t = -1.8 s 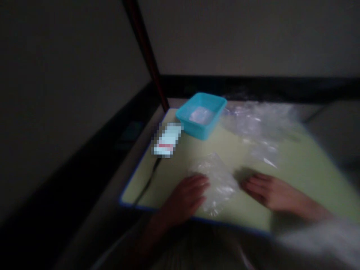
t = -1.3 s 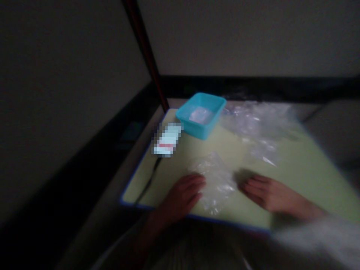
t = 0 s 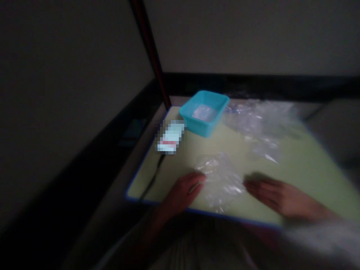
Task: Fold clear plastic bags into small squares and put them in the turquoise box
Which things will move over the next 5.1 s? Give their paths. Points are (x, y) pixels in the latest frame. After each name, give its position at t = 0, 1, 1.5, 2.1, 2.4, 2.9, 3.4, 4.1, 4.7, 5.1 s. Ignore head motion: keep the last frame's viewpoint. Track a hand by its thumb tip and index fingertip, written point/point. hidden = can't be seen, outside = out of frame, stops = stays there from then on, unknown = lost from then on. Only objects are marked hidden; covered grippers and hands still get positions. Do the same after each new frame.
clear plastic bag: (219, 181) (218, 180) (219, 181) (216, 181) (216, 181) (217, 181) (218, 180) (215, 165) (214, 165) (219, 164)
left hand: (201, 185)/(206, 181) (202, 185)/(207, 181) (198, 179)/(202, 178) (199, 180)/(203, 179) (199, 179)/(203, 179) (197, 178)/(202, 179) (198, 180)/(202, 181) (194, 172)/(191, 160) (191, 167)/(192, 159) (224, 172)/(219, 157)
right hand: (264, 199)/(245, 192) (256, 192)/(240, 189) (255, 186)/(241, 184) (261, 200)/(246, 196) (258, 195)/(240, 191) (247, 181)/(234, 181) (246, 181)/(235, 181) (231, 162)/(230, 154) (231, 160)/(227, 151) (224, 169)/(218, 152)

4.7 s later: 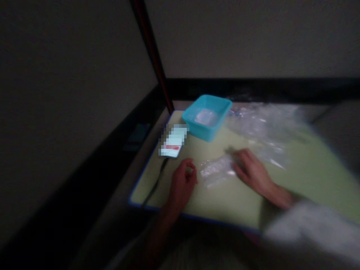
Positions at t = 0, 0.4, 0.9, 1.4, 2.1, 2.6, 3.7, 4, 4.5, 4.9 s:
left hand: (195, 172)/(195, 163) (228, 177)/(223, 161) (227, 180)/(220, 162) (221, 187)/(211, 162) (192, 166)/(195, 151) (217, 188)/(213, 167) (209, 179)/(214, 173) (209, 176)/(209, 161) (210, 173)/(199, 150) (209, 172)/(198, 149)
right hand: (235, 165)/(231, 156) (228, 174)/(221, 156) (228, 173)/(223, 156) (228, 172)/(222, 155) (236, 177)/(233, 180) (236, 190)/(238, 192) (232, 182)/(230, 177) (227, 166)/(230, 163) (230, 160)/(230, 155) (219, 178)/(212, 161)

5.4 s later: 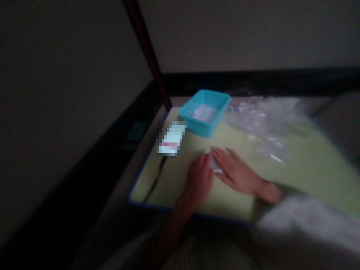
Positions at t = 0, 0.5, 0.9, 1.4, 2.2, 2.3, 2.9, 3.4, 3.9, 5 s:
clear plastic bag: (215, 163) (218, 168) (218, 169) (217, 162) (225, 149) (227, 138) (250, 109) (241, 121) (232, 133) (231, 141)
turquoise plastic box: (205, 113) (205, 113) (205, 113) (205, 113) (205, 113) (205, 113) (207, 108) (227, 132) (232, 137) (240, 143)
left hand: (211, 168)/(211, 154) (220, 179)/(216, 161) (219, 179)/(216, 162) (217, 179)/(212, 158) (204, 142)/(205, 141) (198, 128)/(200, 130) (195, 123)/(192, 126) (198, 147)/(196, 145) (206, 151)/(206, 149) (211, 156)/(209, 153)
right hand: (218, 177)/(213, 155) (219, 179)/(213, 158) (218, 179)/(213, 158) (227, 170)/(221, 169) (229, 144)/(233, 136) (231, 134)/(236, 126) (254, 107)/(262, 99) unknown

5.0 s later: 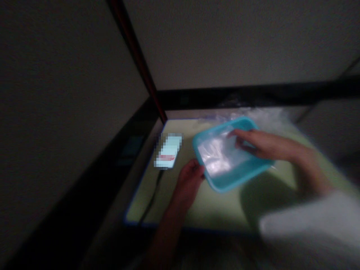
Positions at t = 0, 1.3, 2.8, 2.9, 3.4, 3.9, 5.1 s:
clear plastic bag: (225, 151) (219, 152) (203, 129) stops
turquoise plastic box: (232, 153) (229, 154) (201, 140) (200, 137) (203, 130) stops
clear plastic bag: (261, 157) (261, 157) (261, 157) (261, 157) (261, 157) (257, 155) (225, 176)
left hand: (207, 167)/(205, 164) (204, 169)/(203, 164) (193, 150)/(188, 154) (193, 146)/(189, 152) (196, 152)/(197, 148) (206, 170)/(203, 173) (199, 169)/(200, 173)
right hand: (241, 148)/(228, 142) (232, 158)/(228, 159) (245, 126)/(240, 125) (244, 129)/(242, 130) (245, 138)/(246, 137) (266, 155)/(268, 159) (245, 161)/(245, 161)

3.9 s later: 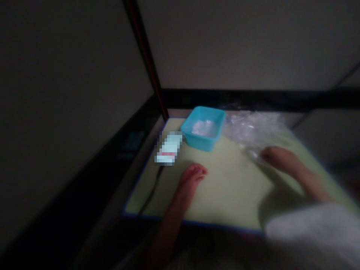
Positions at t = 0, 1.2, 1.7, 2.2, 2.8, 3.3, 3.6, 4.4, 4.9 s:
clear plastic bag: (256, 153) (226, 170) (229, 171) (241, 169) (221, 176) (219, 181) (225, 184) (222, 185) (222, 186)
left hand: (205, 168)/(202, 171) (199, 167)/(199, 171) (223, 188)/(207, 161) (213, 184)/(209, 186) (195, 172)/(197, 166) (221, 207)/(219, 181) (223, 218)/(224, 188) (216, 199)/(216, 179) (214, 201)/(217, 179)
right hand: (263, 157)/(264, 161) (243, 160)/(243, 161) (238, 170)/(238, 175) unknown

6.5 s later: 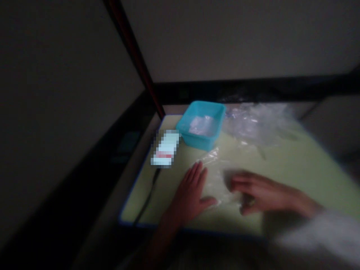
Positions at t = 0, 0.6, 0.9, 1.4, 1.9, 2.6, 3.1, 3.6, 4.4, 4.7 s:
clear plastic bag: (223, 178) (228, 173) (232, 183) (230, 184) (233, 183) (227, 183) (228, 174) (231, 186) (236, 190) (237, 188)
left hand: (215, 203)/(209, 171) (213, 202)/(208, 171) (212, 211)/(209, 175) (213, 212)/(210, 176) (213, 213)/(211, 175) (191, 171)/(193, 174) (189, 185)/(195, 188) (199, 193)/(201, 187) (219, 206)/(220, 179) (218, 204)/(219, 178)
right hand: (241, 211)/(233, 197) (262, 168)/(253, 168) (243, 169)/(243, 164) (232, 178)/(227, 152) (257, 154)/(252, 143) (234, 167)/(238, 169) (259, 168)/(261, 169) (254, 166)/(247, 168) (232, 169)/(224, 155) (245, 154)/(241, 140)

